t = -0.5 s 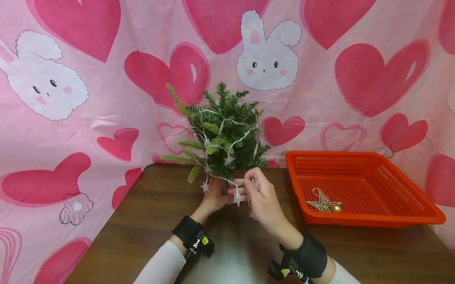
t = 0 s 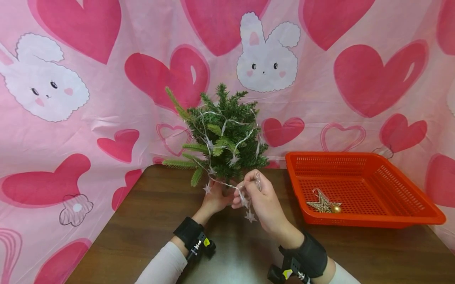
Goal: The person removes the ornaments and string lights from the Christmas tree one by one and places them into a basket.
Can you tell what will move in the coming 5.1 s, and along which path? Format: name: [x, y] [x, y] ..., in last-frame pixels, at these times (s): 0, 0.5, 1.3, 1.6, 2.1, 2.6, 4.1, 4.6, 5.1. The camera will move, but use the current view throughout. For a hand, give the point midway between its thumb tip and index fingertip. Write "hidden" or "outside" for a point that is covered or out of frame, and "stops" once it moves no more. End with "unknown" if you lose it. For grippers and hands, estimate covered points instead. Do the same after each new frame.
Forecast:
star string lights: [246, 185] [249, 188] [247, 186] [248, 185] [246, 185] [246, 187] [248, 183] [250, 181] [253, 179]
right hand: [244, 183] [232, 190] [232, 185] [236, 181] [240, 177] [232, 183] [227, 182] [231, 179] [235, 177]

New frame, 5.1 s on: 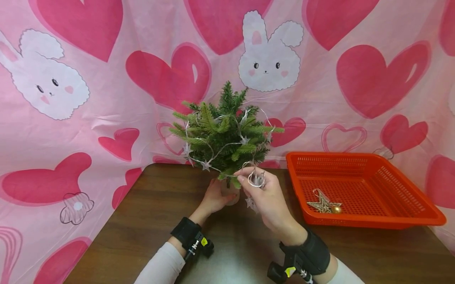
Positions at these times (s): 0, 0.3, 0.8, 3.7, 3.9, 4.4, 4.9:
star string lights: [255, 179] [257, 180] [255, 194] [238, 193] [238, 193] [240, 190] [241, 191]
right hand: [237, 177] [240, 177] [236, 183] [219, 196] [218, 195] [221, 189] [222, 192]

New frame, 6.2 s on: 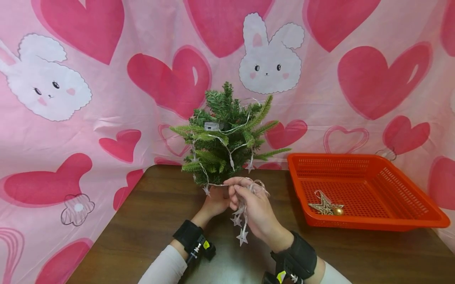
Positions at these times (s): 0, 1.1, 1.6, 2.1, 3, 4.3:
star string lights: [249, 191] [246, 188] [245, 189] [247, 188] [255, 184] [254, 199]

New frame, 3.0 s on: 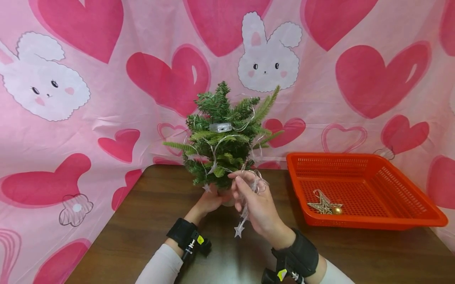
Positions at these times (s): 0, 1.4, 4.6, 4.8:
star string lights: [254, 184] [253, 198] [236, 197] [241, 195]
right hand: [232, 179] [229, 193] [222, 196] [226, 191]

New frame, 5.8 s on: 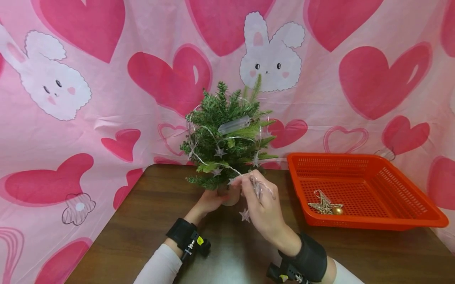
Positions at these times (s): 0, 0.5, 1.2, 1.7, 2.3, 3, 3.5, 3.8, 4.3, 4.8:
star string lights: [256, 187] [266, 180] [272, 177] [276, 181] [272, 199] [270, 189] [268, 190] [266, 186] [267, 191] [262, 189]
right hand: [238, 182] [246, 179] [255, 171] [257, 173] [252, 188] [252, 182] [251, 191] [245, 182] [249, 188] [242, 194]

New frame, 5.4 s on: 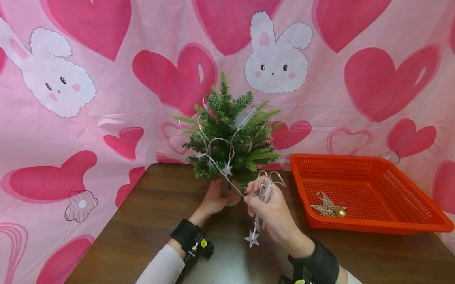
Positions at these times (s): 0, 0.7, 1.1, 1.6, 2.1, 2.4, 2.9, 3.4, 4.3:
star string lights: [264, 189] [266, 190] [271, 186] [272, 182] [277, 175] [279, 170] [274, 160] [261, 161] [259, 161]
right hand: [249, 196] [241, 192] [246, 184] [249, 172] [253, 167] [254, 158] [258, 154] [237, 160] [235, 163]

